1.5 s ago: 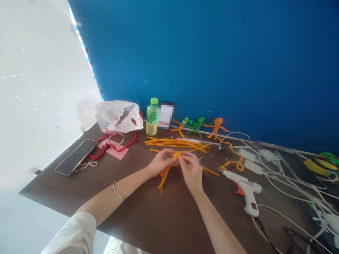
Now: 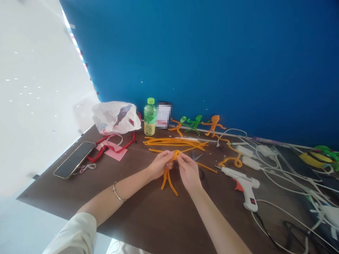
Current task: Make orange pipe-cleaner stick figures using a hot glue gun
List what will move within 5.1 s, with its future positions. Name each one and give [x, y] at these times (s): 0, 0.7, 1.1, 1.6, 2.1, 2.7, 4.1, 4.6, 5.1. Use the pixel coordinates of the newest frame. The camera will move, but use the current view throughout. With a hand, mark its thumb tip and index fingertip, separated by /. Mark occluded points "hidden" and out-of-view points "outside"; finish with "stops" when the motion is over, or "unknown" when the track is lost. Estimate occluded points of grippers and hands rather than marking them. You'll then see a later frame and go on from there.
orange pipe-cleaner figure with coiled head and loose legs: [170, 167] [169, 166] [169, 166] [157, 154] [144, 157] [161, 164] stops
single orange pipe cleaner: [200, 165] [200, 165] [200, 165] [200, 165] [180, 158] [177, 162] stops
left hand: [174, 152]/[172, 157] [174, 153]/[171, 157] [173, 153]/[172, 157] [157, 139]/[158, 142] [143, 141]/[145, 145] [164, 149]/[163, 154] [167, 152]/[167, 155] stops
right hand: [177, 156]/[177, 153] [179, 158]/[176, 158] [177, 158]/[177, 158] [182, 155]/[181, 154] [158, 145]/[157, 147] [173, 155]/[170, 153] [170, 157]/[170, 156] [170, 157]/[170, 157] [173, 159]/[170, 156]

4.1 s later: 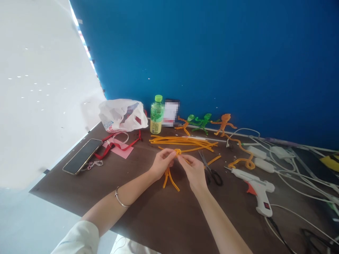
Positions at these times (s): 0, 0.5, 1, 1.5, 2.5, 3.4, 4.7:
right hand: [178, 157]/[178, 156] [179, 157]/[178, 157] [182, 159]/[178, 155] [186, 157]/[184, 158] [178, 156]/[178, 160] [179, 158]/[179, 160] [183, 157]/[181, 158]

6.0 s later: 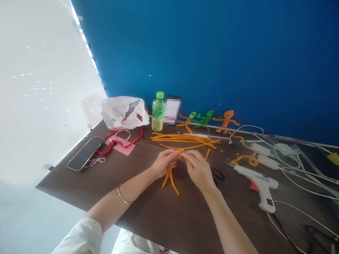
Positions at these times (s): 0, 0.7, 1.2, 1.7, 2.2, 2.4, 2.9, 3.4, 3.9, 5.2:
orange pipe-cleaner figure with coiled head and loose legs: [172, 167] [173, 167] [172, 165] [170, 160] [171, 157] [169, 161] [169, 163] [169, 164] stops
single orange pipe cleaner: [192, 164] [193, 163] [192, 164] [190, 165] [190, 172] [189, 164] [189, 165] [190, 164] [189, 165] [192, 168]
left hand: [178, 151]/[180, 155] [178, 152]/[178, 157] [177, 151]/[177, 153] [176, 150]/[175, 148] [177, 151]/[176, 149] [174, 147]/[175, 149] [174, 148]/[174, 151] [173, 147]/[174, 152] [174, 149]/[175, 153] [175, 151]/[173, 154]
right hand: [187, 157]/[180, 154] [185, 158]/[181, 155] [183, 157]/[178, 153] [179, 150]/[177, 155] [177, 152]/[177, 155] [179, 155]/[177, 153] [182, 155]/[179, 156] [184, 154]/[179, 151] [182, 154]/[178, 153] [178, 153]/[177, 155]

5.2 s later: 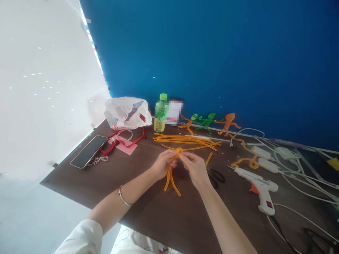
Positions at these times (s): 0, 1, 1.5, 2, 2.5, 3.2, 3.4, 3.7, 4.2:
white hot glue gun: [261, 186] [261, 186] [261, 186] [261, 186] [261, 186] [264, 186] [286, 183] [225, 158] [213, 161]
left hand: [177, 152]/[176, 155] [181, 156]/[180, 155] [183, 159]/[182, 156] [182, 158]/[185, 158] [177, 153]/[178, 152] [180, 157]/[182, 157] [180, 157]/[183, 158] [179, 155]/[182, 156] [181, 156]/[183, 153]
right hand: [180, 154]/[179, 155] [185, 156]/[184, 154] [186, 156]/[186, 152] [189, 155]/[188, 153] [191, 156]/[185, 149] [251, 187]/[266, 194] [263, 183]/[275, 194] [215, 164]/[225, 172] [205, 169]/[210, 169]

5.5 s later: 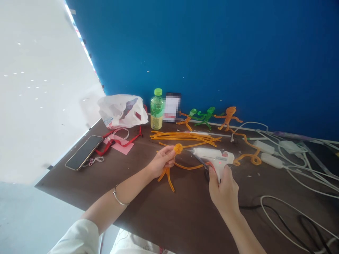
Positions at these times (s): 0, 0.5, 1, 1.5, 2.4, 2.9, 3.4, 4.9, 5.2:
orange pipe-cleaner figure with coiled head and loose legs: [169, 163] [170, 163] [177, 173] [179, 171] [190, 176] [193, 181] [192, 180] [199, 196] [198, 196]
white hot glue gun: [216, 158] [216, 158] [210, 156] [173, 152] [173, 153] [173, 153] [173, 153] [178, 160] [179, 160]
translucent glue stick: hidden hidden hidden hidden [226, 131] [214, 159] [215, 162] [221, 164] [221, 164]
left hand: [176, 151]/[177, 149] [176, 152]/[177, 149] [183, 163]/[185, 159] [185, 161]/[186, 158] [194, 175]/[199, 172] [195, 180]/[202, 176] [196, 181]/[203, 177] [199, 196]/[209, 195] [198, 197]/[209, 197]
right hand: [211, 168]/[213, 167] [210, 168]/[212, 168] [205, 163]/[204, 165] [185, 163]/[183, 162] [231, 135]/[234, 139] [224, 162]/[218, 160] [227, 165]/[221, 166] [223, 162]/[223, 162] [227, 159]/[226, 164]

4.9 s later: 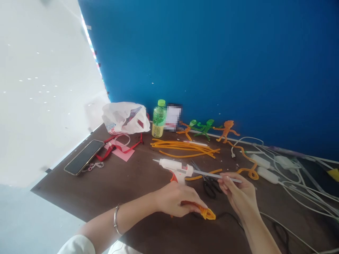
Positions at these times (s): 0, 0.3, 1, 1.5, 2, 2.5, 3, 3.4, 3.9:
orange pipe-cleaner figure with coiled head and loose legs: [198, 209] [197, 209] [199, 210] [172, 176] [168, 170] [169, 171] [170, 173] [170, 173] [194, 192]
white hot glue gun: [179, 171] [179, 171] [184, 170] [215, 166] [216, 168] [217, 170] [214, 172] [222, 171] hidden
translucent glue stick: [220, 177] [219, 177] [218, 181] [254, 176] [261, 179] [263, 180] [258, 181] [280, 193] hidden
left hand: [198, 209]/[207, 209] [197, 209]/[208, 210] [200, 214]/[208, 210] [179, 165]/[180, 162] [173, 159]/[173, 156] [176, 160]/[174, 158] [177, 162]/[177, 160] [177, 162]/[177, 160] [198, 191]/[201, 186]
right hand: [222, 176]/[221, 175] [225, 172]/[224, 177] [187, 173]/[181, 169] [232, 161]/[222, 157] [241, 165]/[230, 156] [240, 167]/[233, 156] [235, 167]/[228, 156] [249, 172]/[221, 161] unknown

